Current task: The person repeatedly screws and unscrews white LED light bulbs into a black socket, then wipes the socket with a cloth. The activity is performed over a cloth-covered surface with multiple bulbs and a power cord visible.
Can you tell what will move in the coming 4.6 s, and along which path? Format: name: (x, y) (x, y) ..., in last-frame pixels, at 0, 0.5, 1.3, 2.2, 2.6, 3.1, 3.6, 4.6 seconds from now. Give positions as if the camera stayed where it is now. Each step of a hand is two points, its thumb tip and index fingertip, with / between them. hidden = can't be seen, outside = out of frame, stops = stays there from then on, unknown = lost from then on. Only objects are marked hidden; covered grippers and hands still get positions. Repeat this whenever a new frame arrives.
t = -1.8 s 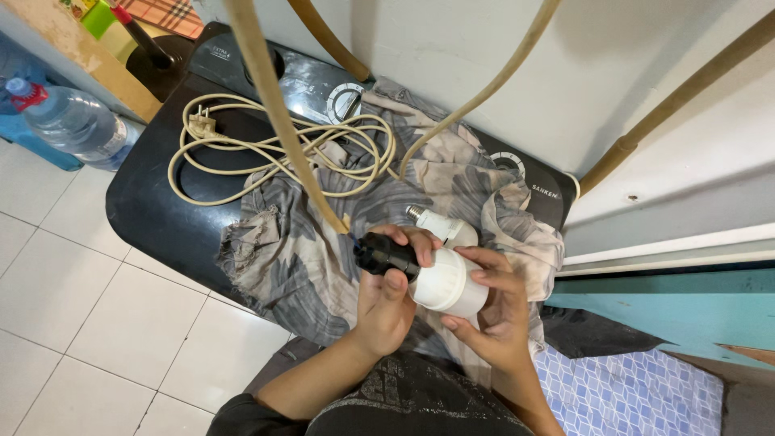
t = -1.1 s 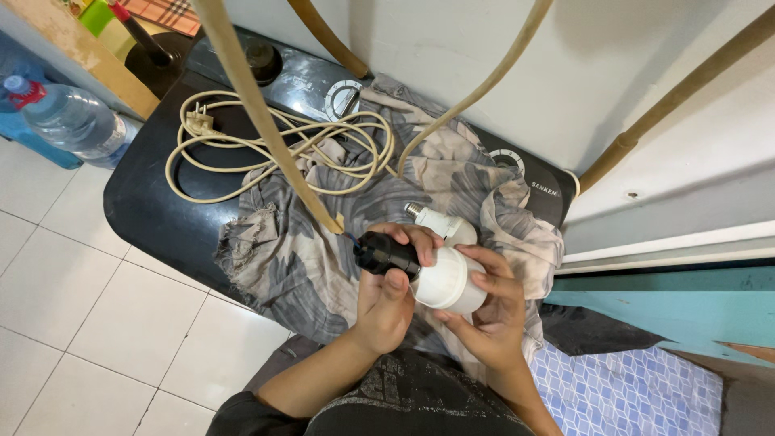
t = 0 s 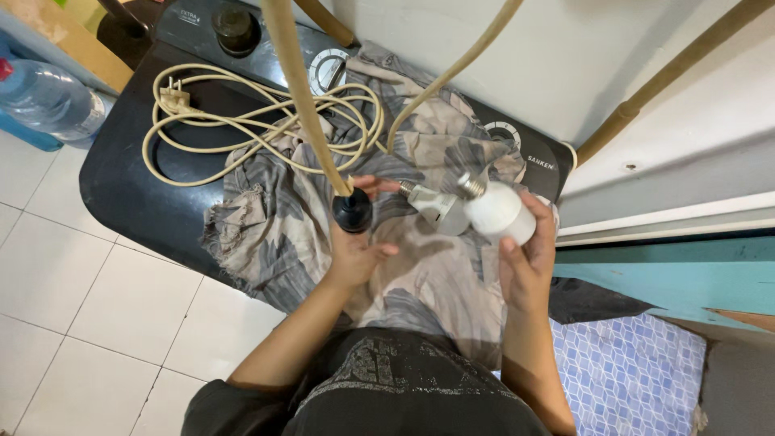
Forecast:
black lamp socket on a beige cable: (352, 211) (304, 198) (304, 198) (304, 198) (304, 198) (404, 214) (469, 240) (477, 256)
white cylindrical LED bulb: (498, 212) (457, 167) (470, 159) stops
white round LED bulb: (438, 208) (440, 212) (455, 201) stops
left hand: (397, 252)/(372, 182) (443, 240)/(416, 184) (442, 250)/(429, 202) (420, 247)/(410, 219) (273, 259)/(223, 227) (411, 224)/(383, 173) (473, 277)/(457, 208) (481, 297)/(469, 232)
right hand: (506, 240)/(526, 198) (456, 190)/(469, 159) (524, 233)/(532, 205) (549, 237)/(572, 236) (513, 240)/(526, 236) (525, 238)/(547, 232) (515, 256)/(535, 246) (500, 294)/(525, 269)

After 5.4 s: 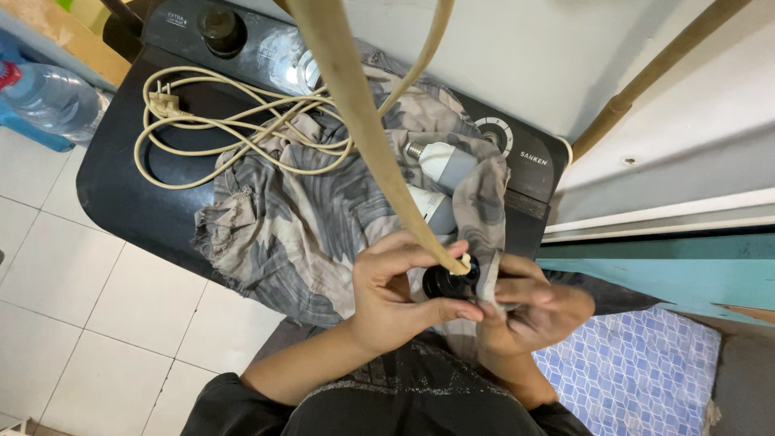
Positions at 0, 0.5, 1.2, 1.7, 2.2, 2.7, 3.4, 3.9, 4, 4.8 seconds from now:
left hand: (473, 319)/(459, 249) (473, 318)/(460, 257) (468, 312)/(457, 253) (466, 323)/(466, 254) (467, 323)/(470, 258) (465, 321)/(474, 251) (461, 323)/(468, 252) (464, 312)/(462, 244) (459, 310)/(462, 244) (460, 301)/(463, 247)
right hand: (476, 303)/(548, 279) (477, 310)/(535, 295) (472, 314)/(518, 296) (476, 308)/(534, 277) (480, 308)/(541, 279) (472, 313)/(536, 264) (472, 312)/(537, 265) (472, 297)/(542, 278) (472, 297)/(541, 266) (477, 290)/(543, 278)

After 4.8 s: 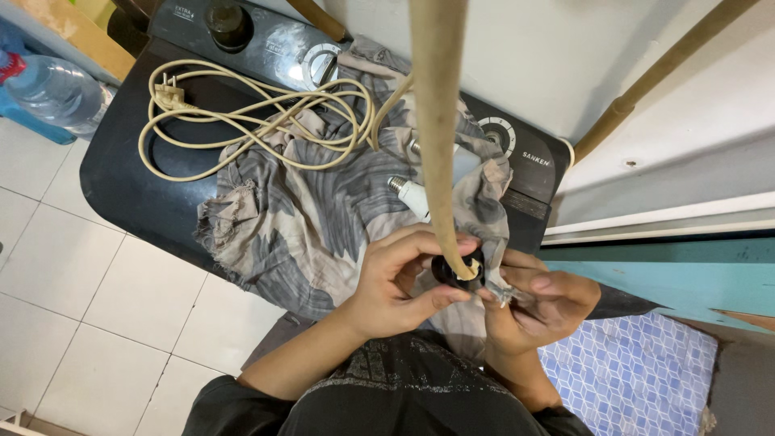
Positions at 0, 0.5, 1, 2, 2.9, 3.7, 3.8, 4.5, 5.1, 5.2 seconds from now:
black lamp socket on a beige cable: (457, 269) (455, 273) (444, 274) (463, 266) (460, 268) (458, 284) (460, 285) (455, 276) stops
left hand: (464, 297)/(468, 243) (474, 303)/(462, 247) (467, 295)/(448, 252) (462, 292)/(457, 247) (462, 297)/(455, 259) (452, 304)/(448, 279) (454, 304)/(449, 278) (442, 295)/(427, 250) (443, 294)/(420, 254) (444, 295)/(421, 255)
right hand: (480, 287)/(546, 277) (513, 280)/(555, 263) (462, 300)/(524, 269) (485, 287)/(554, 268) (492, 291)/(542, 288) (479, 304)/(538, 269) (478, 304)/(533, 265) (533, 285)/(556, 270) (454, 317)/(506, 276) (452, 317)/(503, 270)

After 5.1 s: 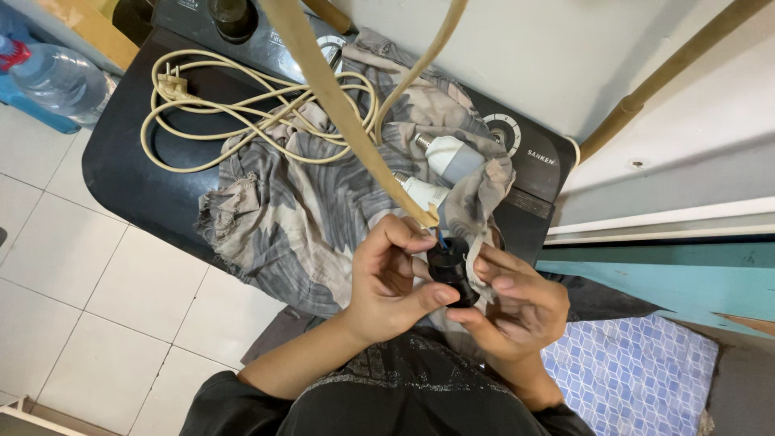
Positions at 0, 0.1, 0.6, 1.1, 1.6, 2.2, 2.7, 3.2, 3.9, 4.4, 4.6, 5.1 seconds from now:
black lamp socket on a beige cable: (452, 272) (453, 274) (455, 270) (460, 263) (455, 255) (464, 280) (474, 300) (470, 261) (447, 245) (477, 256) (469, 263) (470, 269)
left hand: (446, 292)/(423, 251) (447, 293)/(424, 252) (447, 290)/(431, 247) (447, 287)/(441, 243) (437, 276)/(417, 214) (442, 295)/(416, 209) (450, 297)/(440, 202) (460, 288)/(431, 194) (449, 275)/(428, 232) (451, 290)/(448, 220) (462, 286)/(461, 226) (456, 290)/(442, 236)
right hand: (456, 316)/(509, 275) (454, 315)/(506, 269) (454, 307)/(514, 269) (452, 302)/(516, 267) (495, 278)/(534, 264) (472, 306)/(519, 250) (473, 336)/(498, 240) (489, 279)/(538, 262) (476, 269)/(520, 256) (486, 289)/(538, 250) (491, 288)/(538, 263) (473, 302)/(528, 266)

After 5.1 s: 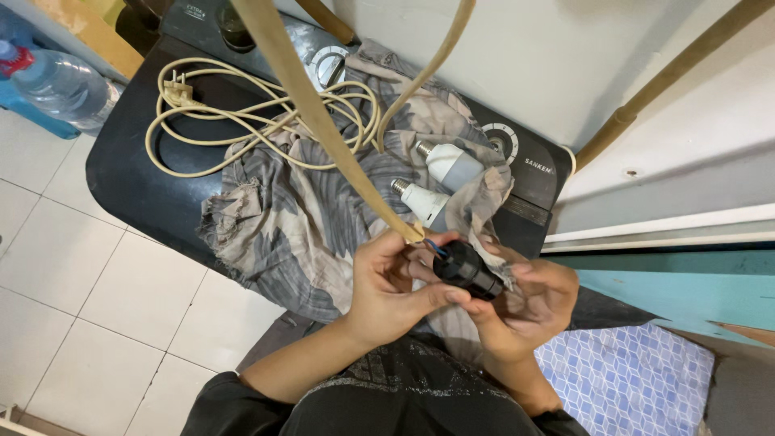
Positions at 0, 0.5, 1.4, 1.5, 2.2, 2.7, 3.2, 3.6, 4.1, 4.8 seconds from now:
black lamp socket on a beige cable: (467, 271) (463, 270) (406, 234) (398, 230) (383, 235) (387, 232) (378, 219) (384, 224) (355, 243) (316, 258)
white round LED bulb: (427, 203) (427, 203) (427, 203) (427, 203) (427, 203) (430, 211) (428, 264) (418, 258) (403, 275) (383, 263)
left hand: (454, 292)/(440, 239) (456, 297)/(452, 242) (394, 259)/(389, 203) (387, 254)/(382, 200) (364, 249)/(376, 197) (372, 247)/(373, 198) (354, 232)/(364, 185) (361, 237)/(372, 190) (360, 262)/(355, 222) (324, 276)/(313, 240)
right hand: (470, 303)/(524, 269) (470, 295)/(523, 263) (577, 220)/(587, 224) (595, 223)/(603, 224) (482, 241)/(483, 229) (430, 242)/(445, 208) (453, 307)/(479, 253) (437, 300)/(470, 249) (420, 315)/(440, 261) (400, 315)/(430, 240)

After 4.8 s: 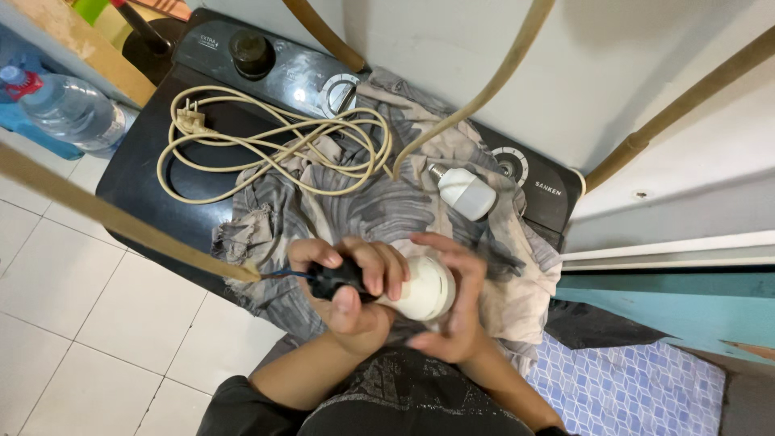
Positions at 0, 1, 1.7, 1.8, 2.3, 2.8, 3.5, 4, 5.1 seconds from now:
black lamp socket on a beige cable: (339, 279) (352, 270) (356, 272) (371, 274) (355, 264) (370, 277) (381, 280) (364, 270) (352, 256)
white round LED bulb: (420, 288) (416, 309) (420, 309) (427, 319) (426, 302) (428, 308) (436, 306) (428, 297) (409, 299)
left hand: (348, 297)/(335, 260) (350, 280)/(353, 244) (362, 288)/(366, 247) (370, 294)/(382, 251) (364, 281)/(363, 242) (374, 304)/(378, 256) (386, 305)/(389, 260) (373, 293)/(371, 248) (343, 276)/(365, 232)
right hand: (415, 333)/(444, 260) (435, 338)/(431, 268) (424, 341)/(450, 272) (455, 346)/(441, 279) (419, 336)/(454, 268) (482, 321)/(429, 271) (486, 308)/(433, 269) (432, 328)/(453, 260) (474, 310)/(443, 242)

